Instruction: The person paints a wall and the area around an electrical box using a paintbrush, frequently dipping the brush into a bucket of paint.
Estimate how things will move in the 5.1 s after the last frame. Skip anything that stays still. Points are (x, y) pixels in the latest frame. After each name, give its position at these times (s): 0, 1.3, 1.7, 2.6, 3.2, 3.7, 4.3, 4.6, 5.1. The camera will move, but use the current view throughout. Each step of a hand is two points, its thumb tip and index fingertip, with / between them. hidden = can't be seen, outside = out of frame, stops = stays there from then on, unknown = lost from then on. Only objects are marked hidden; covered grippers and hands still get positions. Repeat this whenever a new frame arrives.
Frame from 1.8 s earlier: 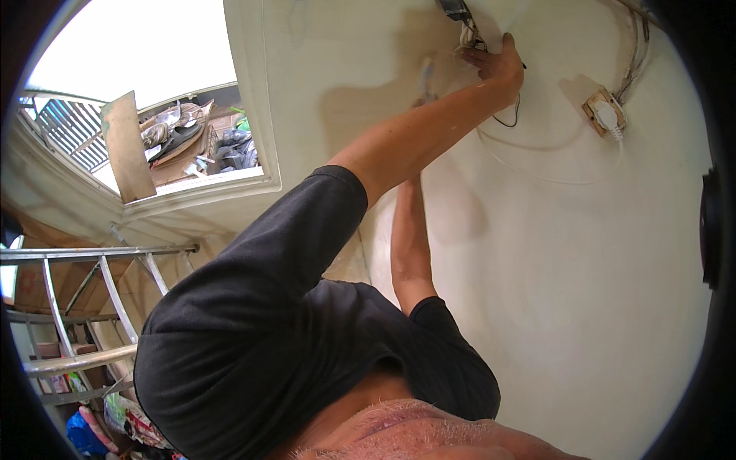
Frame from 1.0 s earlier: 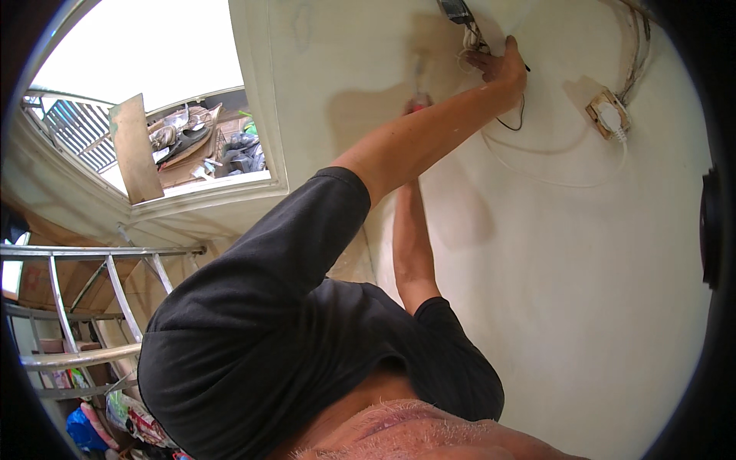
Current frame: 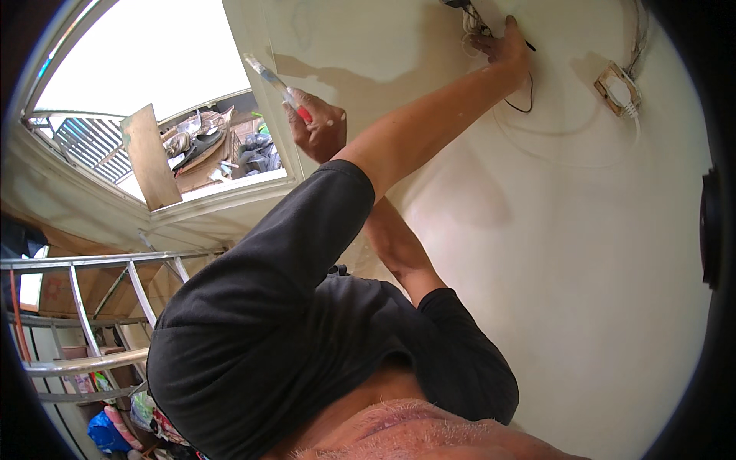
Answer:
paintbrush with blue and red handle: (278, 85) (465, 64) (389, 63) (442, 73) (403, 205) (390, 211) (395, 223) (390, 227) (343, 188)
white paint bucket: hidden hidden hidden hidden (294, 269) (294, 269) (294, 269) (294, 269) (311, 222)
white power strip with black adapter and cords: (488, 14) (494, 23) (487, 18) (484, 9) (442, 32) hidden hidden hidden hidden
left hand: (509, 23)/(476, 41) (516, 22)/(472, 42) (508, 12)/(463, 36) (507, 19)/(474, 37) (461, 51)/(437, 48) (408, 111)/(368, 71) (324, 271)/(315, 278) (334, 263)/(322, 263) (306, 213)/(297, 219)
right hand: (288, 107)/(292, 91) (441, 96)/(459, 93) (395, 87)/(405, 74) (434, 102)/(443, 95) (410, 211)/(411, 210) (399, 214)/(399, 215) (405, 220)/(405, 221) (399, 223)/(400, 223) (359, 191)/(359, 186)

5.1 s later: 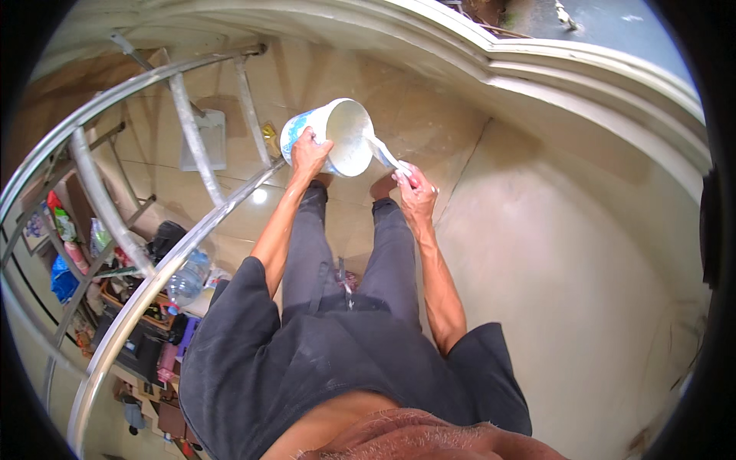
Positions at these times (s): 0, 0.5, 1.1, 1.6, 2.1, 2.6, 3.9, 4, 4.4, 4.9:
paintbrush with blue and red handle: (385, 155) (338, 186) (353, 226) (504, 245) (488, 270) (536, 278) (547, 316) (588, 306) (657, 285) (675, 245)
white paint bucket: (329, 138) (344, 201) (428, 221) (427, 204) (475, 239) (492, 276) (507, 272) (496, 255) (439, 180) (409, 157)
left hand: (330, 141)/(316, 137) (298, 216)/(273, 239) (407, 271)/(346, 299) (375, 221)/(327, 252) (471, 248)/(418, 254) (507, 275)/(440, 285) (530, 269)/(463, 275) (512, 256)/(446, 263) (420, 193)/(366, 223) (375, 192)/(342, 191)
right hand: (399, 174)/(403, 165) (348, 225)/(339, 211) (365, 245)/(365, 236) (534, 254)/(519, 237) (509, 274)/(493, 261) (557, 287)/(542, 269) (558, 323)/(551, 311) (586, 320)/(584, 308) (649, 294)/(651, 285) (668, 254)/(672, 247)

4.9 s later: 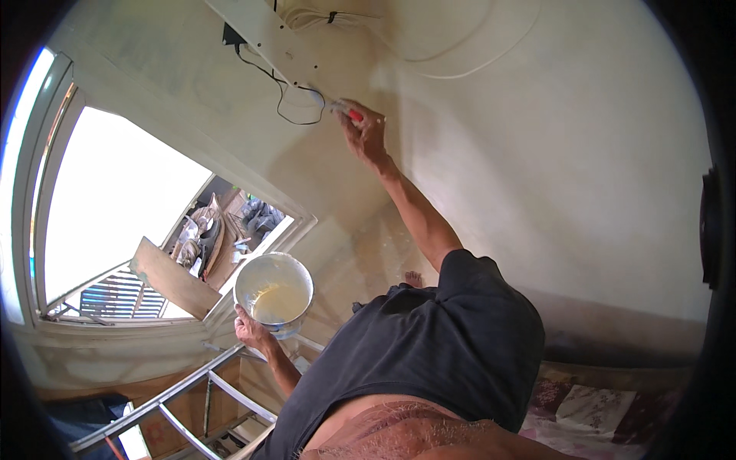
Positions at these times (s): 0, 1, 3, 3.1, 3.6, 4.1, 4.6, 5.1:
paintbrush with blue and red handle: (331, 105) (340, 90) (350, 81) (311, 109) (365, 70) (311, 113) (269, 297) (262, 307)
left hand: (236, 305)/(252, 313) (238, 301)/(255, 314) (242, 308)/(258, 321) (241, 306)/(257, 321) (239, 304)/(256, 315) (242, 305)/(260, 320) (243, 306)/(248, 321) (240, 310)/(245, 327)
right hand: (340, 110)/(342, 101) (352, 94)/(350, 91) (351, 94)/(355, 87) (314, 121)/(319, 110) (371, 79)/(374, 72) (323, 124)/(324, 115) (289, 292)/(281, 284) (267, 310)/(267, 306)

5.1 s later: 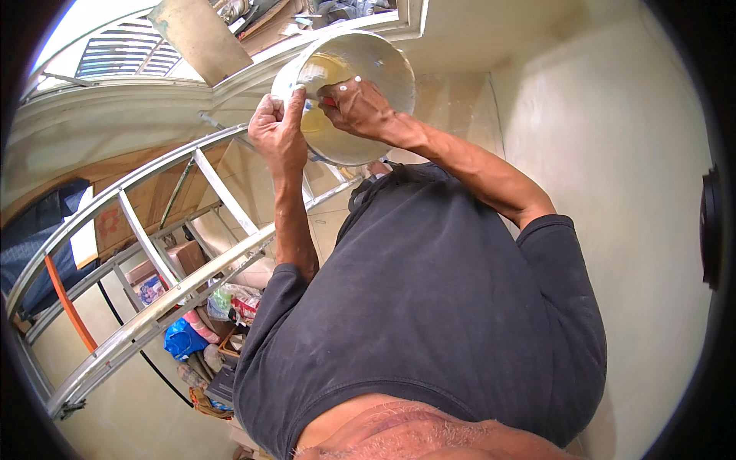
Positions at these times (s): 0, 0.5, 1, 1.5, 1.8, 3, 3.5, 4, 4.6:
paintbrush with blue and red handle: (320, 98) (310, 101) (307, 107) (308, 121) (321, 97) (630, 31) outside hidden hidden
white paint bucket: (345, 98) (348, 93) (341, 99) (339, 97) (342, 93) (330, 83) (334, 85) stops
left hand: (298, 90)/(291, 115) (289, 89)/(287, 115) (281, 99)/(280, 127) (289, 101)/(288, 127) (284, 98)/(288, 123) (279, 88)/(285, 105) stops
right hand: (326, 105)/(328, 100) (323, 107)/(324, 107) (327, 108)/(327, 104) (321, 126)/(320, 121) (337, 92)/(339, 91) (634, 50)/(631, 43) outside unknown

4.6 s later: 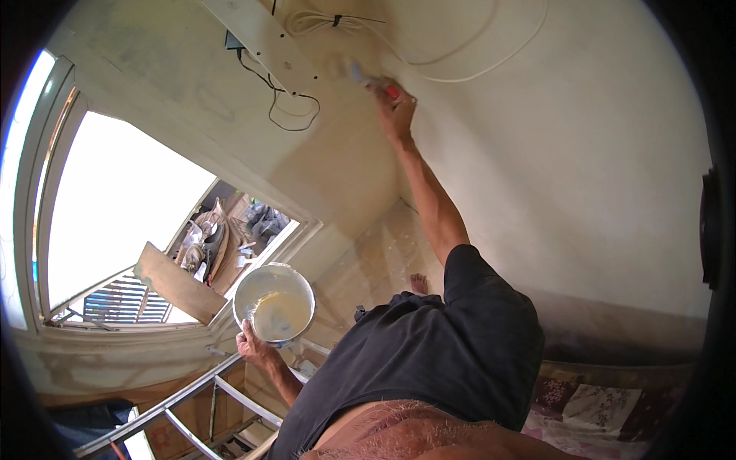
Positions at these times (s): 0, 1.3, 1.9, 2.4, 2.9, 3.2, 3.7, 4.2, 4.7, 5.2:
paintbrush with blue and red handle: (366, 78) (256, 166) (391, 74) (268, 167) (381, 68) (296, 135) (359, 98) (264, 305) (272, 326) (256, 303)
right hand: (376, 88)/(376, 82) (274, 175)/(273, 162) (394, 85)/(397, 77) (285, 173)/(283, 165) (384, 77)/(387, 71) (304, 148)/(306, 134) (368, 107)/(369, 103) (286, 299)/(274, 294) (279, 325)/(276, 325) (268, 310)/(269, 308)

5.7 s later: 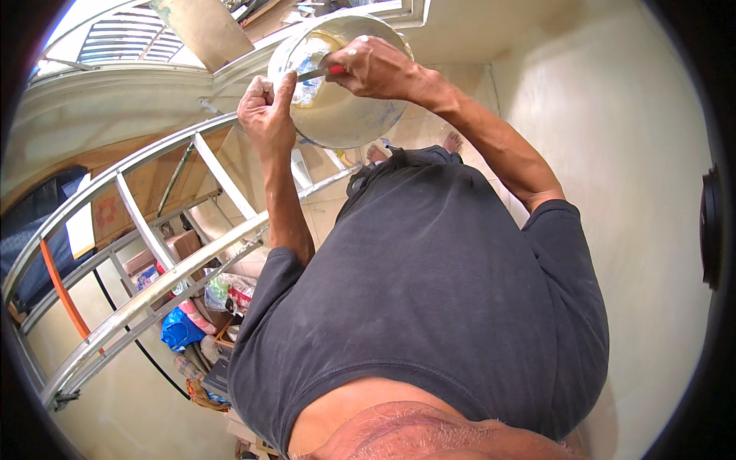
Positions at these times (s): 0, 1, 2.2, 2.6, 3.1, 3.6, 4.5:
paintbrush with blue and red handle: (311, 75) (353, 83) (381, 51) (348, 71) (395, 32) (358, 61) (421, 15)
white paint bucket: (342, 80) (339, 75) (343, 72) (347, 68) (356, 65) (359, 66) (398, 59)
left hand: (289, 75)/(279, 102) (298, 68)/(283, 96) (312, 57)/(309, 81) (298, 62)/(293, 89) (294, 57)/(295, 85) (301, 56)/(301, 82) (343, 40)/(337, 67)
right hand: (333, 78)/(330, 69) (360, 91)/(360, 89) (409, 66)/(408, 54) (374, 63)/(374, 64) (410, 59)/(414, 43) (383, 69)/(385, 61) (443, 33)/(446, 22)

